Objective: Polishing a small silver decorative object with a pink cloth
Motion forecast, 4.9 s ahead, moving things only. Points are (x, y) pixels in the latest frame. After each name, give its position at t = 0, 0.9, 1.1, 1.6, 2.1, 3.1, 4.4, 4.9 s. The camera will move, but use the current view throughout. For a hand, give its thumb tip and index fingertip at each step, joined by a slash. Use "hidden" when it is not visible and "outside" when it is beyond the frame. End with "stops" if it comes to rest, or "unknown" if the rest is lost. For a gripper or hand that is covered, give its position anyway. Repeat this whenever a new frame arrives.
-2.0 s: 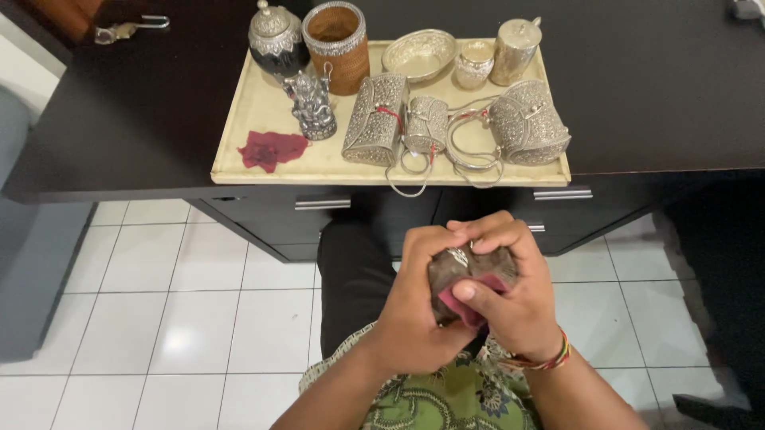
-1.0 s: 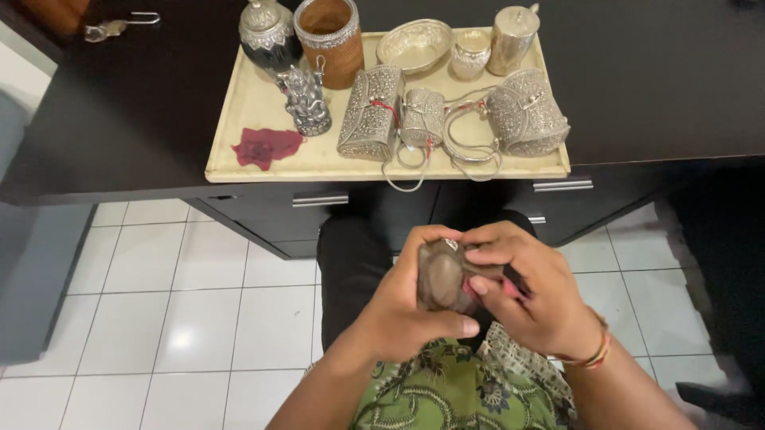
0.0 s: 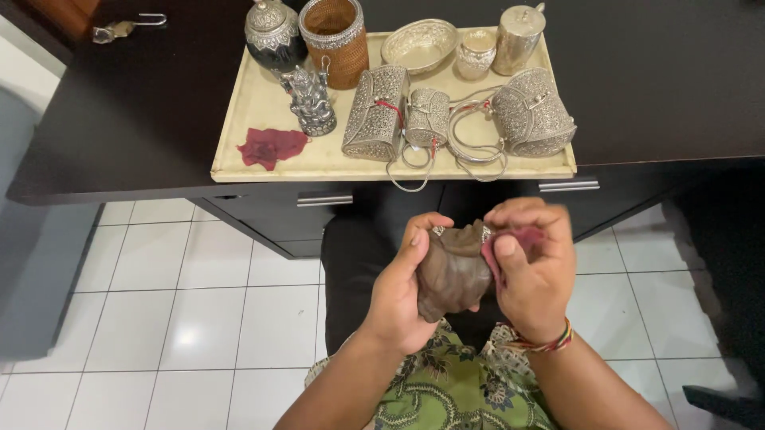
brown carved figurine with silver trim: (454, 269) (422, 246) (422, 248) (425, 244) (436, 267) (453, 278) (460, 287) (469, 286)
pink polishing cloth: (510, 247) (431, 266) (452, 234) (426, 268) (471, 244) (532, 244) (498, 277) (499, 257)
left hand: (422, 233)/(448, 228) (382, 217)/(411, 212) (384, 216)/(416, 209) (385, 222)/(417, 212) (401, 241)/(435, 220) (482, 308)/(430, 249) (487, 315)/(450, 271) (496, 322)/(472, 287)
right hand: (505, 238)/(513, 224) (433, 313)/(434, 278) (449, 293)/(461, 235) (435, 323)/(433, 278) (471, 291)/(476, 232) (553, 273)/(562, 261) (490, 282)/(505, 269) (490, 261)/(510, 270)

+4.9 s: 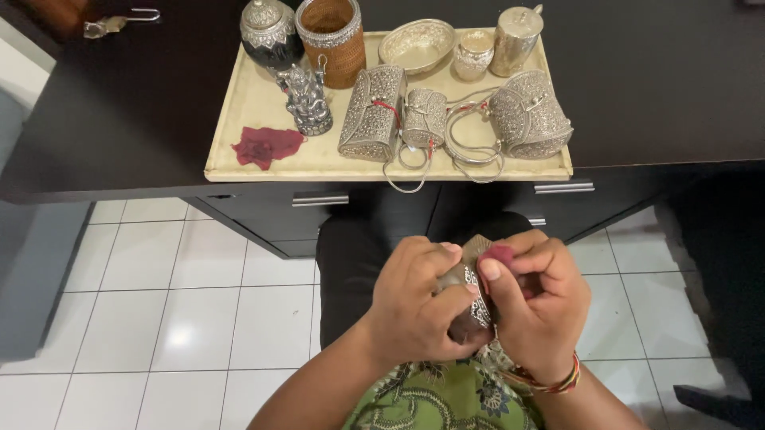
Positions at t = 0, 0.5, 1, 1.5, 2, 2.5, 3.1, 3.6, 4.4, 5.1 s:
brown carved figurine with silver trim: (467, 288) (470, 287) (466, 273) (453, 283) (451, 276) (442, 278) (454, 281) (452, 272) (445, 265) (438, 262)
pink polishing cloth: (497, 259) (506, 254) (533, 251) (503, 276) (525, 263) (508, 262) (500, 268) (500, 252) (485, 229) (473, 236)
left hand: (494, 325)/(471, 290) (488, 312)/(469, 300) (477, 287)/(455, 230) (480, 344)/(449, 242) (474, 321)/(447, 240) (470, 334)/(442, 246) (494, 328)/(460, 251) (483, 306)/(458, 238) (479, 301)/(458, 237) (467, 292)/(446, 230)
right hand: (488, 263)/(509, 272) (492, 249)/(519, 273) (550, 246)/(543, 253) (488, 270)/(521, 228) (527, 272)/(542, 224) (513, 273)/(538, 227) (488, 266)/(481, 232) (490, 251)/(462, 229) (474, 226)/(456, 227) (466, 233)/(456, 231)

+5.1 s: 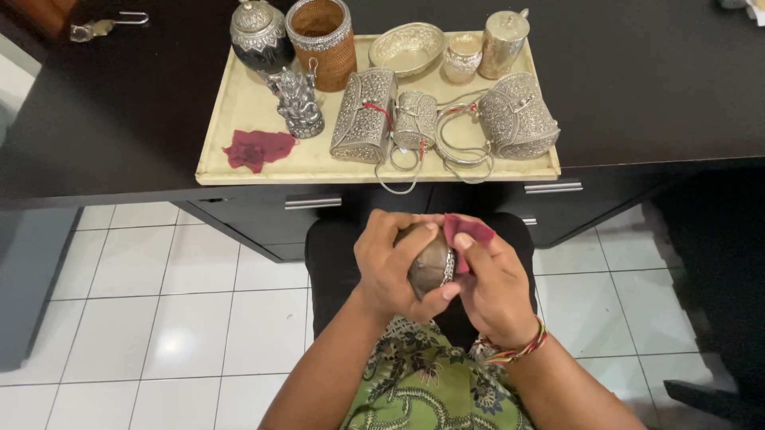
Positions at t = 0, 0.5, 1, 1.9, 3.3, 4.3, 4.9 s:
pink polishing cloth: (465, 236) (464, 242) (466, 245) (467, 241) (459, 230) (463, 234) (470, 220)
right hand: (458, 233)/(449, 232) (451, 236)/(440, 222) (457, 233)/(447, 220) (463, 238)/(451, 232) (443, 231)/(432, 225) (449, 228)/(439, 212) (457, 223)/(450, 214)

